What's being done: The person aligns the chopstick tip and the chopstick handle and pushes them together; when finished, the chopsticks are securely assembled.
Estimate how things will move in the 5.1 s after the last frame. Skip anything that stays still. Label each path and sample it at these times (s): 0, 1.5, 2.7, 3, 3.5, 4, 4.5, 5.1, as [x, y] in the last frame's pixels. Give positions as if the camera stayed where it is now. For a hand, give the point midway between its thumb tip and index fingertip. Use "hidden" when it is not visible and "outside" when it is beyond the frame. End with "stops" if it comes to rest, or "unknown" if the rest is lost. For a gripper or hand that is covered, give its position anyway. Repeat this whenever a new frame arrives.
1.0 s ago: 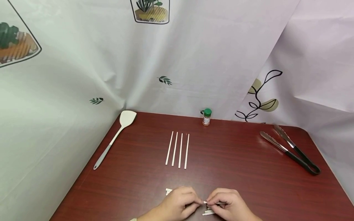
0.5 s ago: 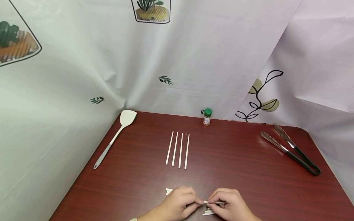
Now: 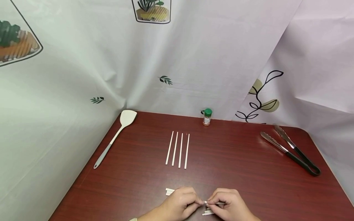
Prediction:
white chopstick handle: [194, 202] [207, 193] [198, 165] [196, 162] stops
white chopstick tip: [216, 203] [222, 179] [199, 145] stops
left hand: [201, 208] [200, 210] [197, 175] [195, 173] [194, 171] [195, 171] [192, 177] [185, 191]
right hand: [206, 209] [221, 178] [196, 143] [193, 144] [193, 142] [194, 142] [213, 166] [220, 191]

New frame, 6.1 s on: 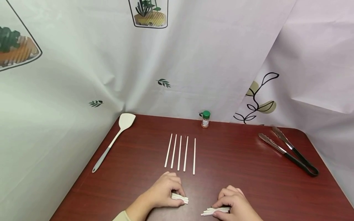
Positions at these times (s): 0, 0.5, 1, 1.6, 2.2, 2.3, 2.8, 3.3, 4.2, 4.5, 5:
white chopstick handle: [177, 195] [180, 197] [185, 196] [192, 203] [192, 206] [192, 206] [194, 206] [195, 206] [211, 186] [209, 182] [202, 166]
white chopstick tip: [220, 209] [221, 208] [221, 199] [216, 209] [216, 210] [216, 210] [218, 209] [217, 209] [221, 169] [214, 163] [207, 152]
left hand: [182, 205] [185, 206] [192, 202] [198, 209] [200, 213] [200, 213] [201, 212] [202, 211] [207, 203] [209, 194] [204, 183]
right hand: [211, 216] [211, 214] [212, 201] [205, 211] [204, 214] [205, 213] [206, 212] [205, 212] [221, 165] [213, 157] [205, 148]

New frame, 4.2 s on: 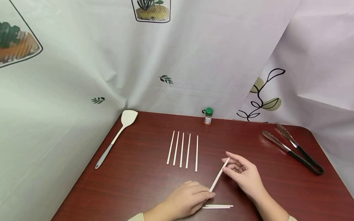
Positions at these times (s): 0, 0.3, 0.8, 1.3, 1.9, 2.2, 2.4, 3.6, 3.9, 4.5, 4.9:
white chopstick handle: [214, 185] [211, 180] [204, 164] [207, 162] [204, 160] [204, 159] [205, 163] stops
white chopstick tip: [224, 167] [217, 161] [210, 150] [209, 146] [205, 145] stops
left hand: [210, 201] [212, 192] [207, 181] [206, 176] [205, 172] [205, 172] [206, 172] [190, 192] [186, 201] stops
right hand: [224, 164] [215, 155] [208, 146] [206, 143] [202, 141] [202, 141] [205, 142] [214, 175] [213, 190] [208, 213] [207, 211]

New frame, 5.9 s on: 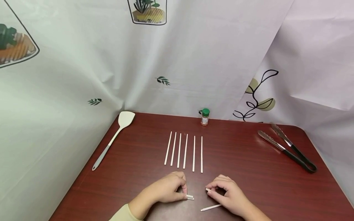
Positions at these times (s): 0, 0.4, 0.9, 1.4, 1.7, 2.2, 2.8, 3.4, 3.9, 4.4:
white chopstick handle: [184, 195] [184, 187] [187, 183] [191, 185] [193, 189] [194, 190] [194, 191] [196, 192] stops
left hand: [183, 200] [186, 192] [189, 187] [192, 190] [194, 193] [196, 195] [195, 196] [195, 196] [197, 196] [198, 195]

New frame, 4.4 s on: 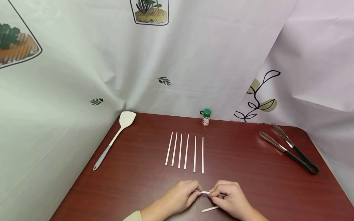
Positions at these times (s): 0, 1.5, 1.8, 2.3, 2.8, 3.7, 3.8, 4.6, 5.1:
white chopstick handle: [199, 192] [207, 179] [209, 178] [215, 175] [214, 176] [213, 168] stops
white chopstick tip: [221, 195] [222, 164] [221, 159] [220, 155] [215, 156] [212, 150] stops
left hand: [199, 196] [200, 190] [205, 189] [213, 188] [213, 188] [212, 178] [212, 177] [211, 175] [211, 174]
right hand: [208, 200] [224, 158] [222, 152] [219, 148] [213, 150] [210, 150] stops

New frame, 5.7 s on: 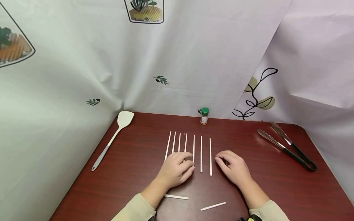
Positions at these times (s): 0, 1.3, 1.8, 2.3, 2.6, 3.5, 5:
white chopstick handle: [176, 197] [176, 198] [177, 191] [178, 186] [184, 188] [194, 198] [195, 201]
white chopstick tip: [213, 206] [213, 206] [215, 196] [218, 195] [219, 195] [219, 201] [218, 203]
left hand: [191, 168] [183, 202] [183, 195] [183, 188] [188, 191] [198, 202] [200, 205]
right hand: [215, 160] [205, 213] [208, 202] [208, 195] [208, 198] [207, 204] [207, 207]

